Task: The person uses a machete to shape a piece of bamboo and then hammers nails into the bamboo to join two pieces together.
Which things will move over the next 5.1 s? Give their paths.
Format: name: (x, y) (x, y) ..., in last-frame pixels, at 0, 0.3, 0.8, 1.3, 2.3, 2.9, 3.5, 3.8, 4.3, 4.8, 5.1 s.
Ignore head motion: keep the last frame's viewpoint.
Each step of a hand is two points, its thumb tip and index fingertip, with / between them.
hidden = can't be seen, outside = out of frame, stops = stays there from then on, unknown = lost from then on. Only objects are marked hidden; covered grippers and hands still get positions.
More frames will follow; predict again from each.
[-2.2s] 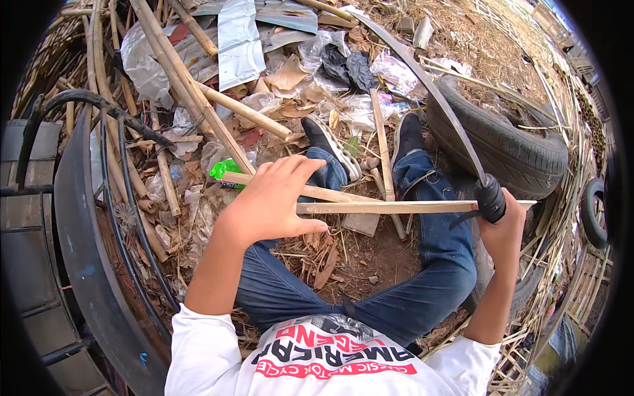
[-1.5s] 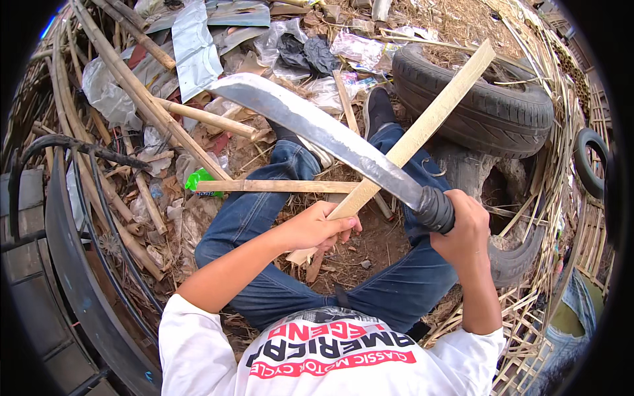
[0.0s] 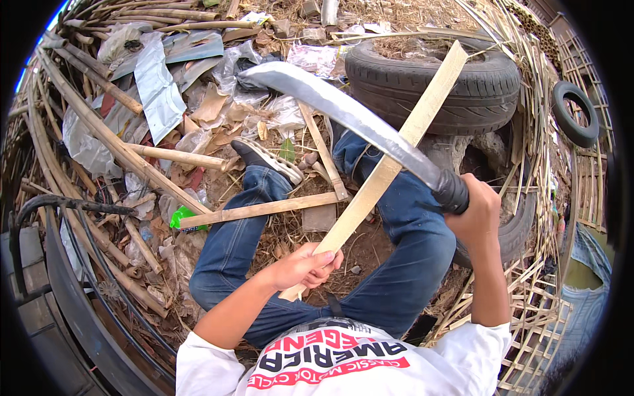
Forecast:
machete with black handle: (367, 127) (323, 177) (363, 144) (354, 130) (433, 64) (370, 120) (316, 221) (318, 206) (440, 62) (517, 129) (485, 158)
pale flat bamboo slat: (384, 173) (387, 164) (390, 175) (368, 171) (400, 173) (381, 163) (387, 163) (384, 168) (373, 186) (361, 165) (361, 166)
left hand: (333, 252)/(332, 269) (337, 255)/(328, 270) (343, 255)/(336, 270) (330, 262)/(325, 276) (347, 262)/(339, 275) (328, 260)/(318, 278) (337, 262)/(322, 280) (338, 260)/(324, 277) (332, 262)/(319, 277) (320, 249)/(309, 263) (322, 235)/(320, 250)
right hand: (451, 202)/(458, 184) (424, 205)/(428, 183) (454, 178)/(461, 159) (451, 165)/(455, 148) (493, 144)/(502, 132) (465, 204)/(474, 187) (423, 216)/(430, 199) (424, 205)/(430, 194) (495, 139)/(501, 131) (516, 206)/(523, 202) (487, 229)/(492, 225)

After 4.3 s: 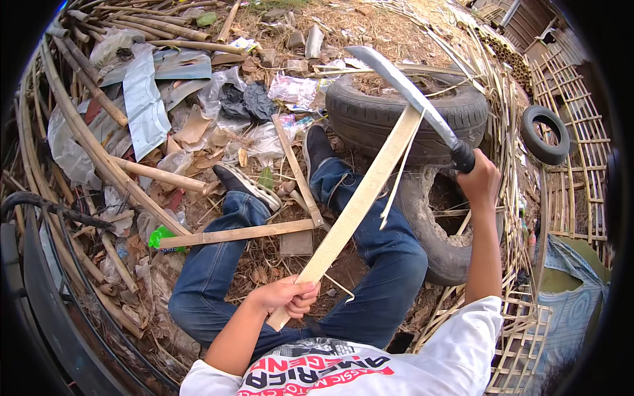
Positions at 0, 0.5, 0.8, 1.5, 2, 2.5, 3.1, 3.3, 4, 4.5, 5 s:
machete with black handle: (421, 102) (489, 159) (460, 186) (454, 233) (446, 245) stops
pale flat bamboo slat: (355, 213) (345, 193) (343, 194) (355, 162) (383, 169) (370, 171) (365, 165) (353, 163) (262, 189) (263, 190) (268, 197)
left hand: (316, 283)/(303, 297) (305, 270)/(294, 284) (306, 257)/(304, 272) (309, 246)/(291, 243) (327, 251)/(307, 244) (317, 256)/(302, 249) (318, 255)/(306, 247) (316, 250)/(305, 246) (271, 218)/(284, 232) (281, 234)/(290, 241) (284, 255)/(295, 255)
right hand: (466, 169)/(473, 162) (487, 228)/(493, 223) (459, 250)/(464, 246) (451, 289)/(459, 283) (433, 266)/(450, 247) (373, 239)/(366, 249) (338, 242)/(339, 243) (335, 246)/(338, 247) (351, 290)/(353, 269) (303, 292)/(298, 274) (293, 301)/(290, 293)

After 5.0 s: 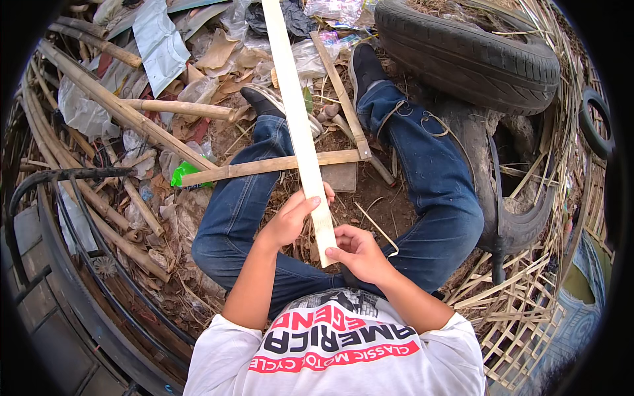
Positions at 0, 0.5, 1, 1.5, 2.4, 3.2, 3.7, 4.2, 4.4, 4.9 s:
pale flat bamboo slat: (299, 124) (264, 70) (301, 99) (320, 104) stops
left hand: (317, 197)/(331, 195) (275, 135)/(281, 137) (188, 98)/(193, 87) (247, 34)/(263, 21) (335, 161)/(322, 143) (293, 174)/(284, 158) (294, 182)/(285, 169) (301, 176)/(291, 162) (302, 176)/(294, 163) (306, 175)/(297, 160)
right hand: (326, 250)/(323, 239) (372, 191)/(379, 168) (483, 133)/(436, 122) (403, 222)/(390, 211) (342, 170)/(347, 161) (334, 166)/(331, 164) (336, 168)/(335, 165) stops

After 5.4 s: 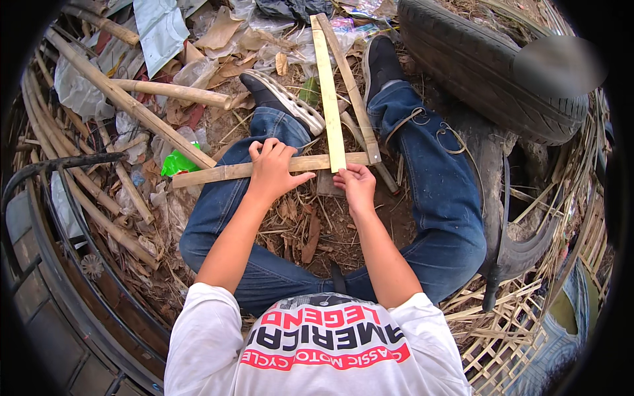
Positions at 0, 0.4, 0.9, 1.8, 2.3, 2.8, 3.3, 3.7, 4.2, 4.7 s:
L-shaped frame of joined bamboo strips: (300, 163) (278, 167) (292, 163) (295, 161) (296, 166) (295, 166) (286, 166) (300, 165) (293, 170) (298, 165)
left hand: (308, 171)/(293, 153) (359, 114)/(343, 109) (365, 116)/(349, 103) (286, 168)/(281, 150) (289, 176)/(282, 161) (308, 178)/(311, 161) (325, 179)/(331, 164) (333, 196)/(341, 175) (338, 201)/(342, 182) (304, 198)/(303, 180)
right hand: (340, 168)/(342, 166) (339, 170)/(342, 169) (336, 171)/(339, 169) (337, 166)/(338, 165) (337, 168)/(339, 165) (336, 170)/(338, 163) (346, 174)/(351, 163) (433, 243)/(439, 227) (434, 292)/(436, 289) (435, 254)/(438, 250)

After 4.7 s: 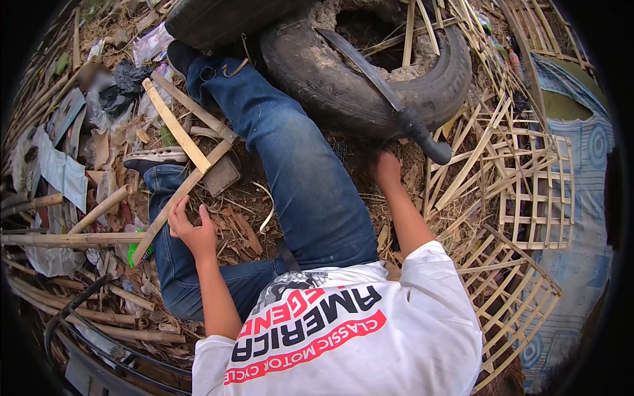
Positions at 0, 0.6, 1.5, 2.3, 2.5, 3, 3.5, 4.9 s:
small metal nail: hidden hidden hidden (241, 180) (217, 152) (211, 156) (211, 160) (214, 163)
left hand: (201, 207)/(187, 196) (194, 212)/(181, 204) (202, 205)/(190, 198) (212, 206)/(205, 202) (212, 200)/(203, 195) (218, 174)/(203, 160) (215, 168)/(205, 160) (212, 165)/(208, 165)
right hand: (372, 159)/(373, 154) (369, 155)/(369, 159) (377, 167)/(373, 164) (238, 170)/(236, 163) (218, 155)/(218, 149) (213, 153)/(213, 149) (214, 157)/(212, 154) (225, 170)/(220, 162)

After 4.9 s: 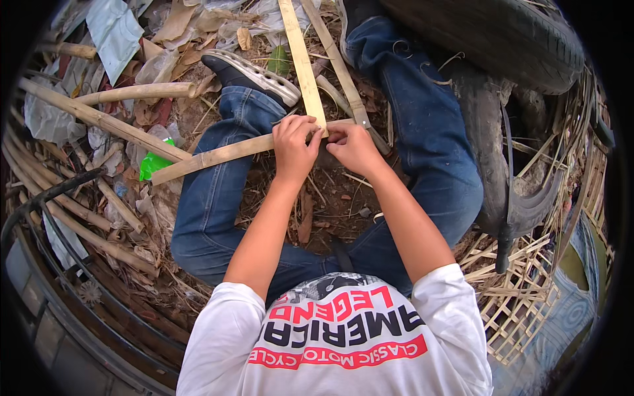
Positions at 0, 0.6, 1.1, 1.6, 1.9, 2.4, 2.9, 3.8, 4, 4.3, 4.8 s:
hammer with pale wooden handle: (343, 104) (343, 104) (343, 104) (343, 104) (343, 104) (343, 104) (353, 119) (408, 223) (417, 241) (424, 232) (375, 132)
right hand: (330, 145)/(327, 132) (333, 148)/(332, 131) (424, 190)/(434, 165) (456, 234)/(465, 222) (402, 199)/(407, 180) (367, 145)/(373, 131) (378, 165)/(386, 154) (443, 271)/(446, 262) (452, 303)/(450, 287) (453, 303)/(448, 283) (359, 203)/(365, 186)

